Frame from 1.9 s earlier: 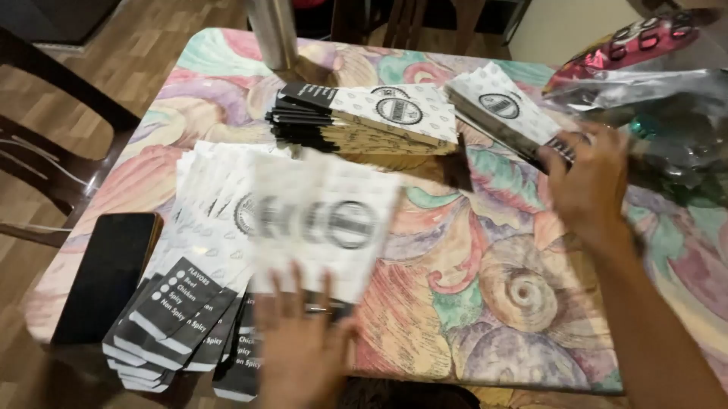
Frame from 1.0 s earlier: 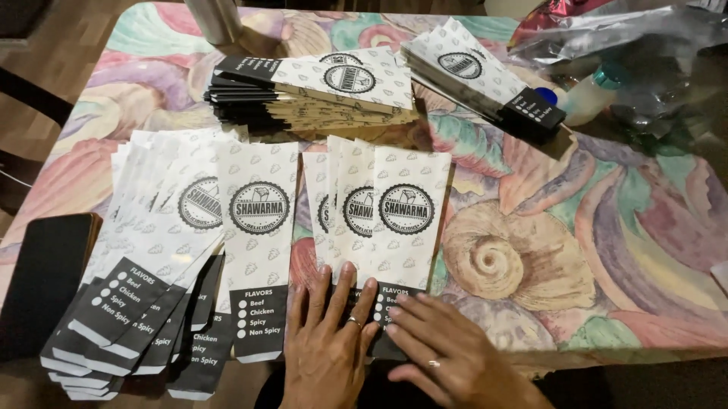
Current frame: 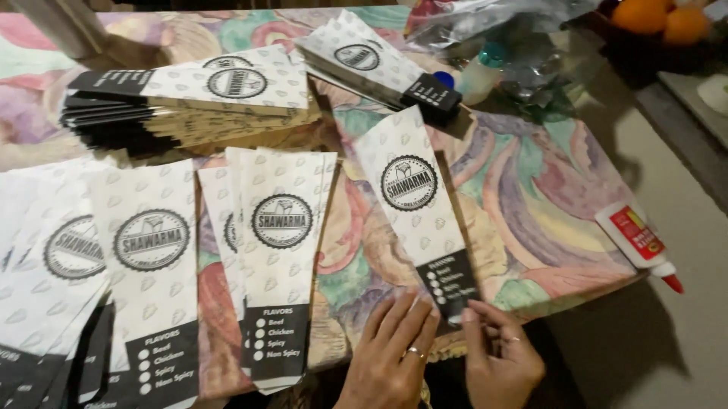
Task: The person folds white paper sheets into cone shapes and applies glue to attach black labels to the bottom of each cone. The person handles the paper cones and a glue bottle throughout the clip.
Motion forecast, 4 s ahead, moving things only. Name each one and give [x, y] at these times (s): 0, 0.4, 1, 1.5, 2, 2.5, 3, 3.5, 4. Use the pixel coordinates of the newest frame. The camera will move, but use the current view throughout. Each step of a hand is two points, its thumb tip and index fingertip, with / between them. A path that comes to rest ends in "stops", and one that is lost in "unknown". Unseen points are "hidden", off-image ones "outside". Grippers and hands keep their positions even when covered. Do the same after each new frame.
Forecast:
white shawarma paper sleeve with black label: [416, 211] [430, 215] [446, 215] [447, 214] [437, 221] [491, 212] [564, 204] stops
white shawarma paper sleeve with black label: [280, 257] [280, 257] [280, 257] [280, 257] [280, 257] [314, 252] [398, 232] [397, 234] [521, 180]
left hand: [437, 344]/[439, 316] [461, 332]/[454, 311] [463, 323]/[457, 319] [443, 317]/[454, 309] [437, 319]/[452, 306] [405, 355]/[367, 294] [387, 310]/[389, 284] [411, 311]/[403, 299] [403, 326]/[416, 293]
right hand: [471, 310]/[474, 304] [470, 323]/[472, 299] [477, 321]/[477, 312] [473, 309]/[478, 306] [484, 305]/[470, 296] [474, 328]/[485, 282] [449, 339]/[458, 305] [466, 315]/[460, 299] [639, 272]/[642, 277]

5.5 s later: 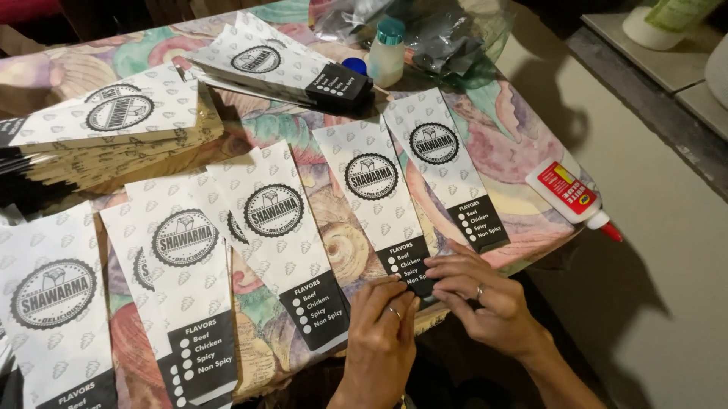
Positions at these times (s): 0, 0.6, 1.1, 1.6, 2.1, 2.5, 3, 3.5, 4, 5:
white shawarma paper sleeve with black label: [445, 169] [445, 169] [483, 172] [492, 169] [491, 169] [493, 167] [487, 166] stops
white shawarma paper sleeve with black label: [381, 207] [384, 207] [390, 202] [439, 184] [444, 183] stops
white shawarma paper sleeve with black label: [287, 241] [287, 241] [287, 241] [287, 241] [287, 241] [287, 241] [283, 241] [283, 243] [284, 241] [356, 193]
white shawarma paper sleeve with black label: [242, 240] [242, 240] [242, 240] [242, 240] [242, 240] [242, 240] [242, 242] [241, 244] [241, 245] [276, 245]
left hand: [420, 298]/[415, 293] [390, 296]/[415, 280] [414, 300]/[441, 255] [486, 256]/[487, 232] [488, 255]/[490, 235] [472, 288]/[474, 263] [269, 317]/[260, 294] [275, 307]/[273, 292] [267, 320]/[268, 286] [289, 315]/[302, 278]
right hand: [431, 293]/[432, 290] [444, 279]/[435, 279] [507, 252]/[503, 233] [531, 241]/[521, 223] [531, 238]/[525, 224] [538, 243]/[540, 227] [316, 373]/[318, 331] [283, 352]/[303, 325] [313, 309]/[314, 310] [399, 268]/[395, 261]

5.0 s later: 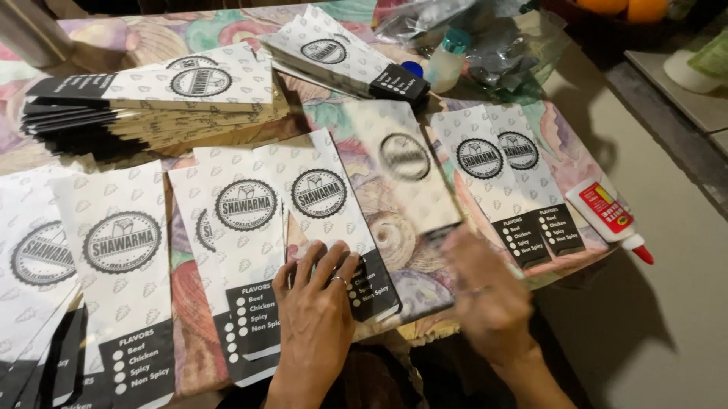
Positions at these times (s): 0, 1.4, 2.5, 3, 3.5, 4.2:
white shawarma paper sleeve with black label: [416, 184] [410, 210] [431, 203] [460, 196] stops
white shawarma paper sleeve with black label: [331, 224] [336, 221] [336, 221] [336, 221] [338, 224] [359, 224]
left hand: [335, 292]/[353, 258] [441, 301]/[437, 300] [454, 287]/[499, 262] [491, 279]/[521, 241] [410, 335]/[405, 319] [395, 328]/[388, 318]
right hand: [454, 257]/[450, 251] [449, 303]/[451, 291] [526, 265]/[526, 243] [534, 268]/[528, 247] [465, 305]/[465, 284] [420, 321]/[405, 309]

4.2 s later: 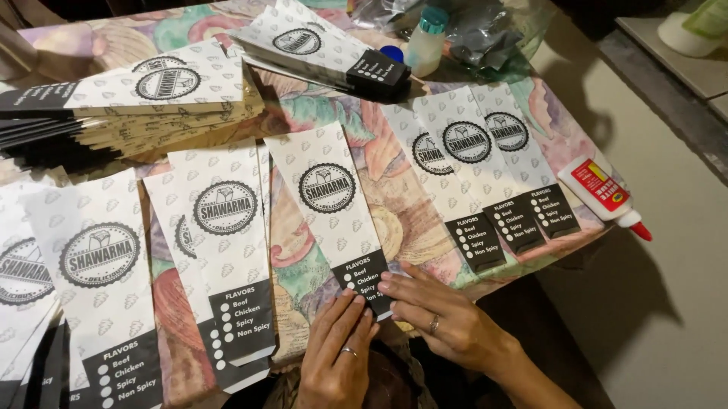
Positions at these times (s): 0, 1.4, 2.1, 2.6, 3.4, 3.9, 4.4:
white shawarma paper sleeve with black label: [338, 220] [402, 197] stops
white shawarma paper sleeve with black label: [232, 245] [232, 245] [249, 239] [320, 223] stops
left hand: [381, 325]/[372, 316] [433, 290]/[440, 261] [282, 357]/[287, 278] [346, 341]/[337, 318] [355, 323]/[351, 319] [353, 324]/[349, 322] [358, 315]/[343, 313]
right hand: [405, 316]/[388, 306] [485, 266]/[477, 248] [477, 270]/[488, 237] [352, 350]/[341, 321] [363, 323]/[363, 316] [364, 323]/[365, 317] [362, 309]/[365, 309]

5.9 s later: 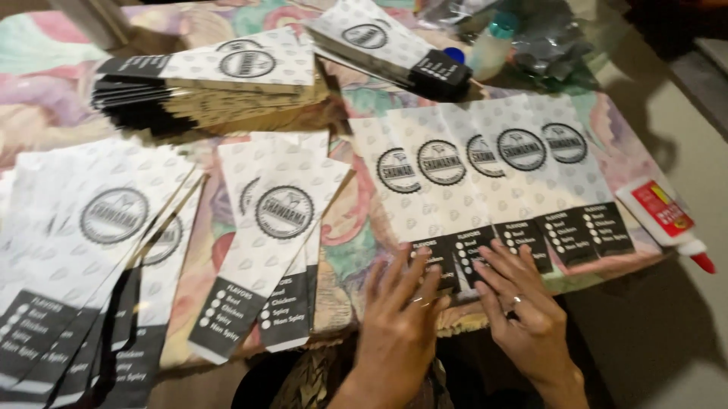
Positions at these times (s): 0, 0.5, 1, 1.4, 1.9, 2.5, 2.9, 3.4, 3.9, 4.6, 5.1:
white shawarma paper sleeve with black label: [315, 233] [315, 233] [309, 227] [319, 223] [319, 223] [320, 222] [351, 215] [359, 213] stops
white shawarma paper sleeve with black label: [243, 204] [286, 234] [271, 242] [266, 237] [266, 237] [266, 237] [266, 237] [266, 237] [266, 237] [309, 223] [319, 223]
white shawarma paper sleeve with black label: [268, 244] [229, 248] [196, 255] [207, 251] stops
left hand: [445, 301]/[441, 269] [251, 301]/[243, 271] [301, 346]/[278, 300] [341, 334]/[333, 319] [335, 314]/[332, 316] [319, 316]/[333, 291] [361, 315]/[370, 283] [372, 310]/[381, 280] [386, 310]/[397, 286] [321, 328]/[344, 273] [336, 326]/[324, 302]
right hand: [477, 287]/[474, 263] [318, 337]/[313, 301] [320, 344]/[313, 287] [346, 335]/[341, 303] [350, 315]/[350, 310] [388, 301]/[367, 286] [425, 295]/[420, 271] [452, 286]/[448, 258] [432, 301]/[424, 278] [384, 312]/[373, 287] [365, 320]/[357, 292]

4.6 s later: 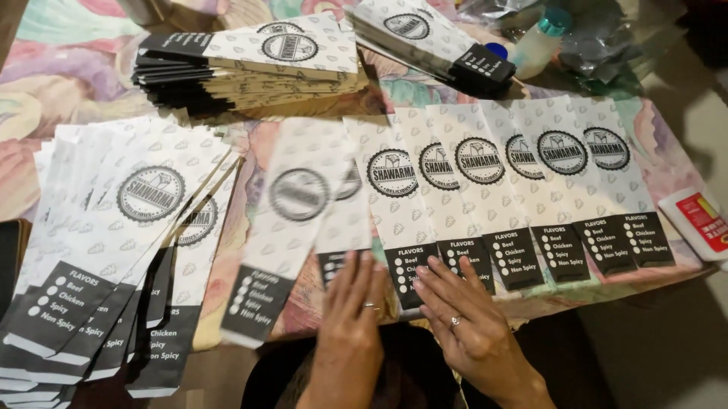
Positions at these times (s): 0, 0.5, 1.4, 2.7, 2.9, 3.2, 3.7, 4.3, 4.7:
white shawarma paper sleeve with black label: [346, 215] [362, 216] [358, 218] [362, 218] [362, 216] [355, 217] [348, 214] stops
white shawarma paper sleeve with black label: [286, 228] [286, 228] [286, 228] [310, 221] [310, 219] [299, 220] [282, 218] stops
left hand: [352, 322]/[383, 268] [376, 321]/[366, 297] [364, 314]/[359, 310] [345, 293]/[324, 264] [296, 316]/[321, 272] [308, 302]/[301, 267] [310, 324]/[301, 296] [303, 321]/[302, 318] [300, 317]/[296, 321]
right hand: [422, 311]/[415, 285] [401, 317]/[399, 289] [379, 314]/[380, 309] [405, 316]/[363, 295] [405, 312]/[361, 294] [396, 313]/[359, 292] [365, 323]/[345, 301] [318, 323]/[317, 314] [314, 320]/[316, 314]

